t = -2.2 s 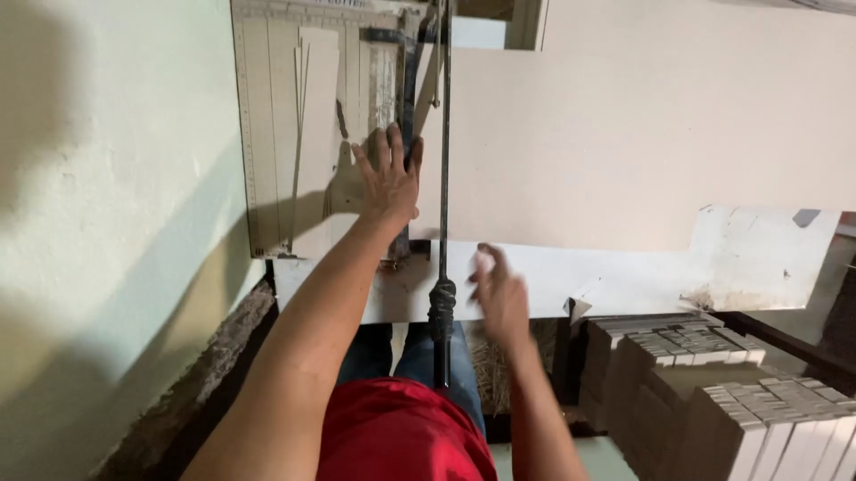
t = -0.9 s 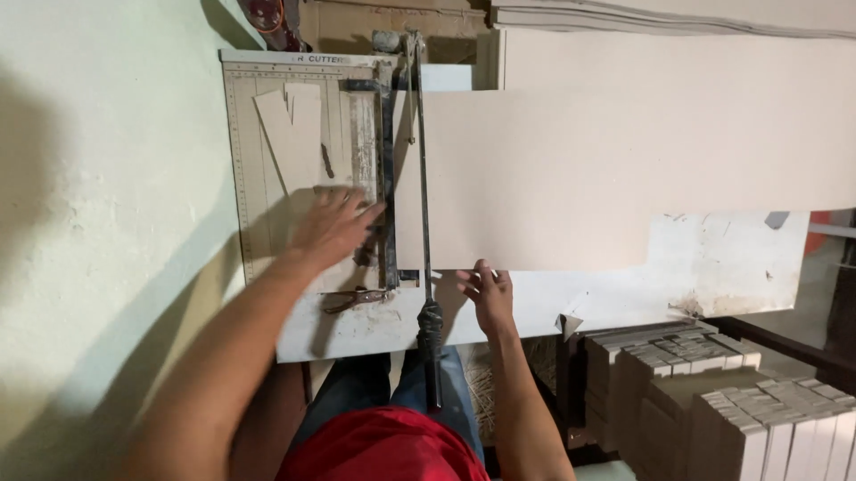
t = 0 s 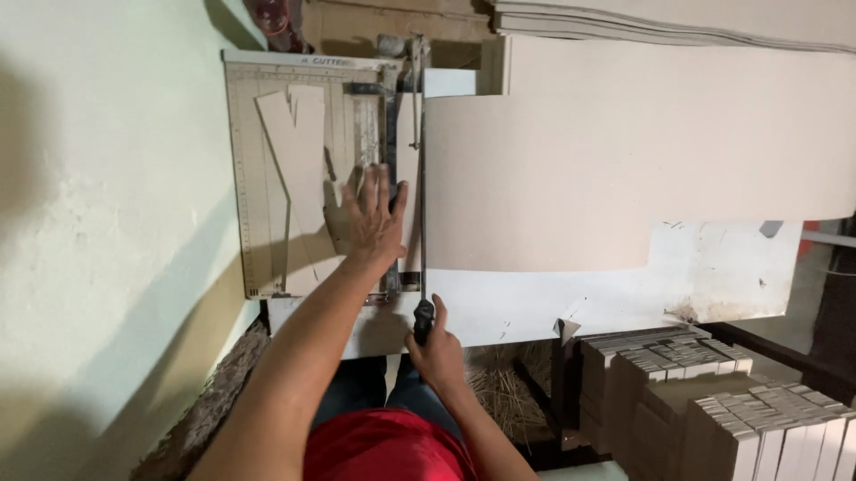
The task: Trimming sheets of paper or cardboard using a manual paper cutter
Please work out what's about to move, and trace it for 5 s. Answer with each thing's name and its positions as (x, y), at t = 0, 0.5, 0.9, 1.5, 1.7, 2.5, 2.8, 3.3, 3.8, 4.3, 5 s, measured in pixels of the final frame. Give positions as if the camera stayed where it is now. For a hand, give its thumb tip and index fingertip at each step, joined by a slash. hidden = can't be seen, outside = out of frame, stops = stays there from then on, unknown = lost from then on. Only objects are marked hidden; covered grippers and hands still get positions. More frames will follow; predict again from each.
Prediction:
paper cutter blade arm with black handle: (423, 227) (429, 257) (429, 257) (422, 227) (425, 228) (430, 256) (430, 256) (421, 219) (429, 255) (429, 255) (423, 230)
beige cardboard sheet: (535, 183) (539, 185) (512, 188) (522, 190) (526, 190) (509, 186) (504, 181) (514, 179) (523, 183) (497, 184) (504, 185)
narrow cardboard strip: (409, 182) (335, 189) (312, 190) (312, 190) (312, 190) hidden hidden hidden hidden hidden hidden
narrow cardboard strip: hidden hidden hidden (408, 187) (410, 189) (316, 192) (313, 198) (313, 198) (313, 198) hidden hidden
narrow cardboard strip: hidden hidden hidden hidden hidden hidden hidden (408, 179) (358, 196) (320, 196) (320, 196)
left hand: (402, 250)/(404, 181) (345, 285)/(340, 293) (403, 250)/(404, 191) (393, 254)/(403, 183) (404, 251)/(406, 183) (357, 228)/(362, 224) (405, 247)/(401, 185) (398, 248)/(399, 182) (379, 283)/(378, 288) (408, 253)/(405, 188) (400, 250)/(401, 182)
right hand: (408, 338)/(433, 299) (514, 258)/(513, 271) (479, 269)/(471, 272) (409, 334)/(427, 301) (411, 335)/(434, 300) (476, 265)/(471, 271) (465, 264)/(452, 282) (415, 332)/(433, 292) (511, 258)/(503, 266) (472, 261)/(466, 271) (409, 336)/(437, 297)

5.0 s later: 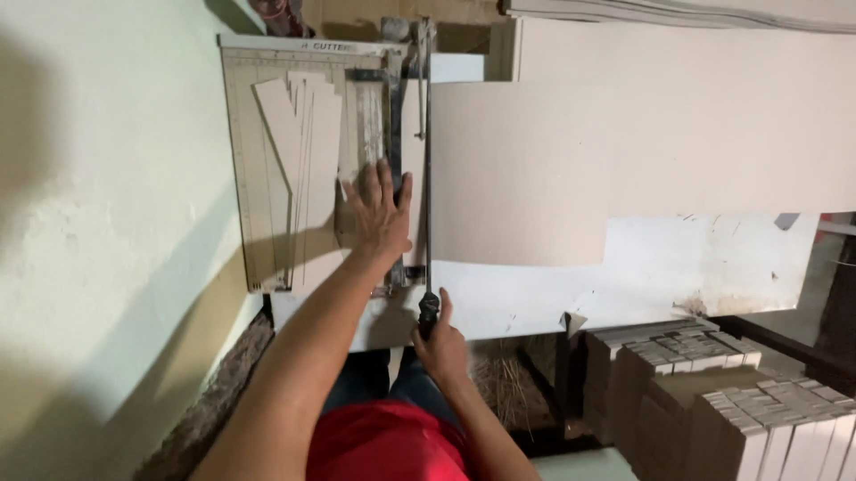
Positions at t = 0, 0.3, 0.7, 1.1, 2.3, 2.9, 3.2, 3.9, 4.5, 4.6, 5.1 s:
paper cutter blade arm with black handle: (429, 219) (436, 247) (436, 247) (436, 247) (436, 247) (436, 247) (428, 214) (436, 250) stops
beige cardboard sheet: (515, 172) (524, 170) (523, 188) (498, 167) (516, 187) (488, 173) (496, 171) (500, 181) (503, 176) (493, 195) (476, 175)
narrow cardboard strip: (413, 171) (408, 176) (320, 177) (317, 175) hidden hidden hidden hidden hidden hidden hidden
narrow cardboard strip: hidden hidden hidden hidden hidden hidden (414, 167) (405, 189) (296, 178) stops
left hand: (406, 240)/(407, 169) (414, 255)/(406, 255) (345, 241)/(349, 238) (407, 238)/(406, 174) (347, 239)/(348, 238) (409, 246)/(409, 167) (411, 242)/(409, 166) (409, 267)/(400, 278) (340, 244)/(340, 244) (371, 234)/(371, 224) (409, 245)/(405, 179)
right hand: (415, 327)/(444, 288) (486, 276)/(501, 272) (507, 264)/(505, 277) (471, 263)/(461, 282) (510, 268)/(511, 281) (412, 343)/(458, 288) (415, 326)/(438, 287) (466, 284)/(452, 275) (506, 259)/(510, 265) (505, 277)/(507, 287) (467, 269)/(457, 284)

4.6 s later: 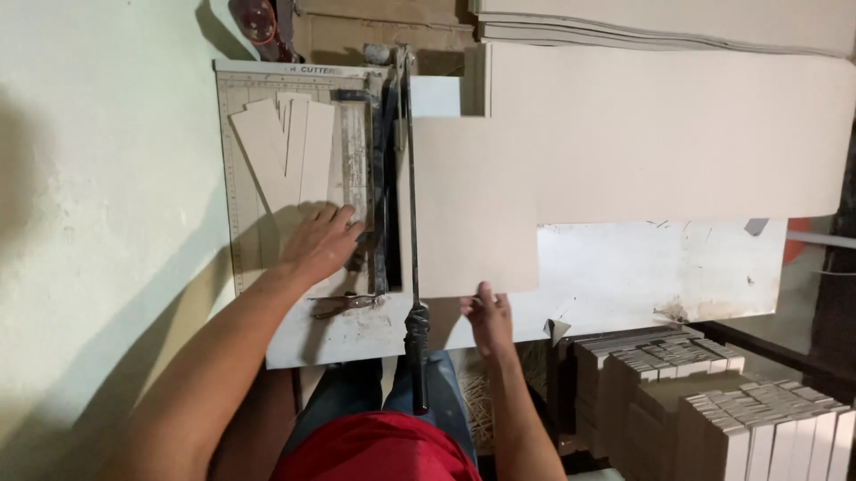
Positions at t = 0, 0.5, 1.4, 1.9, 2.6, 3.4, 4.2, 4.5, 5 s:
paper cutter blade arm with black handle: (415, 257) (415, 257) (415, 257) (415, 257) (411, 221) (422, 255) (416, 253) (410, 226) (417, 254)
beige cardboard sheet: (469, 206) (451, 186) (465, 188) (443, 190) (451, 184) (450, 202) (428, 179) (436, 187) (439, 184)
narrow cardboard strip: hidden hidden (384, 215) (311, 189) (311, 189) hidden hidden hidden hidden
narrow cardboard strip: hidden hidden hidden hidden (396, 182) (311, 192) stops
narrow cardboard strip: hidden hidden hidden hidden hidden hidden hidden (397, 186) (371, 195)
left hand: (354, 243)/(354, 234) (391, 255)/(386, 192) (395, 285)/(398, 283) (386, 250)/(393, 200) (388, 253)/(390, 187) (339, 252)/(346, 244) (386, 257)/(390, 184) (385, 247)/(391, 187) (384, 287)/(379, 293)
right hand: (484, 284)/(487, 294) (445, 273)/(437, 290) (462, 274)/(477, 281) (450, 267)/(443, 281) (402, 327)/(422, 294) (472, 278)/(469, 285) (392, 347)/(433, 299) (404, 331)/(427, 295) (426, 257)/(480, 235)

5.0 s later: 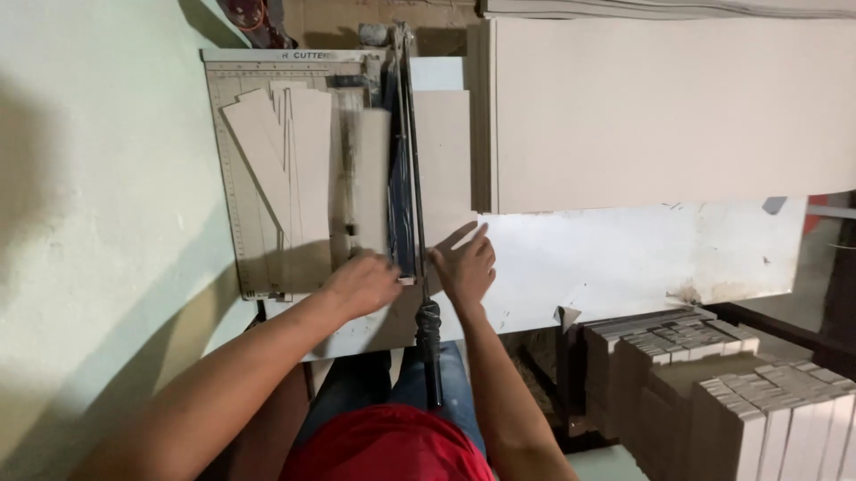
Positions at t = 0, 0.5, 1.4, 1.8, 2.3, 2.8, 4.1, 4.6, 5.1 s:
paper cutter blade arm with black handle: (423, 247) (423, 247) (414, 222) (416, 220) (423, 255) (423, 255) (423, 255) (420, 224) (423, 253)
beige cardboard sheet: (443, 176) (452, 199) (434, 177) (440, 178) (443, 185) (446, 179) (414, 182) (425, 185) (435, 176)
narrow cardboard strip: (373, 190) (314, 189) (315, 186) (315, 186) (315, 186) hidden hidden hidden hidden
narrow cardboard strip: hidden hidden (396, 175) (400, 177) (381, 207) (320, 188) stops
left hand: (389, 284)/(385, 291) (347, 253)/(356, 246) (383, 247)/(394, 183) (394, 251)/(394, 186) (413, 291)/(394, 295) (350, 268)/(363, 259) (392, 244)/(393, 179) (396, 246)/(394, 181) (410, 260)/(407, 241)
right hand: (432, 253)/(487, 229) (471, 256)/(467, 253) (408, 336)/(430, 296) (412, 329)/(432, 291) (437, 253)/(477, 228) (429, 249)/(479, 216) (436, 260)/(454, 235) (412, 324)/(428, 292) (432, 312)/(446, 287)

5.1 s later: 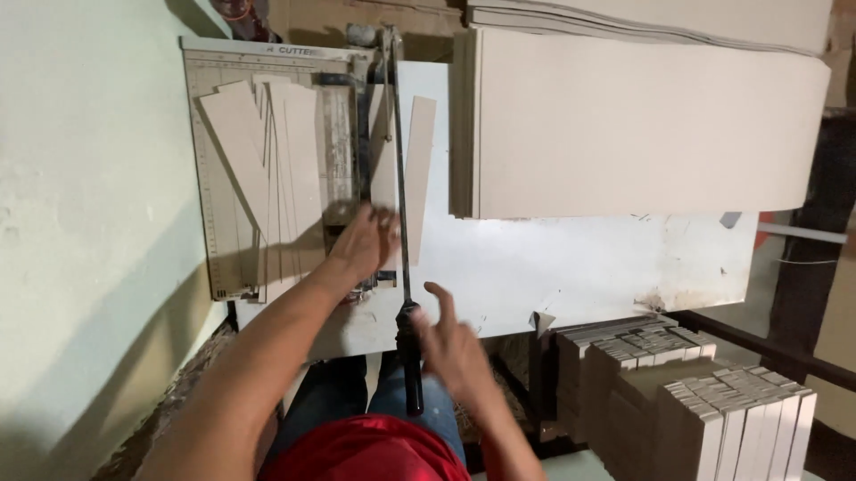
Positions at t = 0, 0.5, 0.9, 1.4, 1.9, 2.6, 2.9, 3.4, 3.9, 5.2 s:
paper cutter blade arm with black handle: (405, 251) (405, 251) (405, 251) (405, 251) (405, 251) (412, 262) (413, 271) (415, 270) (410, 256) (410, 256)
beige cardboard sheet: (419, 180) (408, 179) (391, 185) (383, 176) (387, 184) (387, 186) (388, 202) (239, 263) (234, 190) hidden
long beige cardboard sheet: (649, 127) (649, 127) (649, 127) (649, 127) (649, 127) (649, 127) (649, 127) (649, 127) (649, 127) (649, 145)
bunch of cardboard strips: (270, 180) (270, 180) (270, 180) (270, 180) (270, 180) (270, 180) (270, 180) (270, 180) (278, 197) (268, 185)
narrow cardboard strip: (384, 174) (300, 186) (300, 187) (300, 187) (300, 187) (300, 187) (300, 187) (300, 187) hidden hidden
left hand: (391, 263)/(388, 245) (317, 261)/(347, 247) (331, 255)/(346, 237) (385, 243)/(384, 192) (374, 254)/(374, 195) (398, 232)/(389, 194) (406, 275)/(403, 276) (351, 263)/(350, 271) (285, 125)/(257, 111) (310, 200)/(251, 172)
right hand: (414, 314)/(428, 290) (407, 238)/(430, 229) (403, 236)/(406, 216) (395, 229)/(390, 239) (406, 307)/(427, 272) (402, 366)/(430, 311) (408, 374)/(428, 316) (427, 372)/(435, 309) (506, 304)/(512, 280) (571, 206)/(567, 223)

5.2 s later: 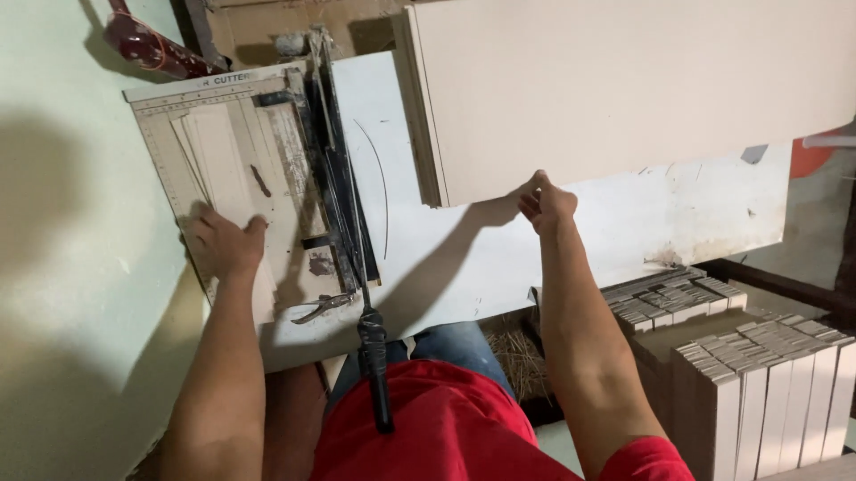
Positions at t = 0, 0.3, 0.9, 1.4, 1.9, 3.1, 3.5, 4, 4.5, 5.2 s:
long beige cardboard sheet: (635, 83) (636, 86) (640, 77) (657, 69) (653, 63) (642, 76) (666, 65) (607, 142) (556, 143) (535, 135)
left hand: (259, 220)/(196, 205) (333, 170)/(299, 142) (467, 166)/(444, 157) (469, 165)/(449, 149) (467, 159)/(446, 144) (447, 166)/(426, 155) (484, 155)/(480, 145) (283, 238)/(271, 218) (324, 250)/(311, 213) (346, 246)/(328, 189)
right hand: (541, 173)/(543, 189) (544, 176)/(540, 188) (560, 175)/(558, 189) (509, 175)/(516, 184) (511, 170)/(513, 181) (491, 191)/(494, 199) (545, 174)/(530, 195) (511, 236)/(514, 251) (448, 246)/(444, 262) (338, 339)/(379, 280)

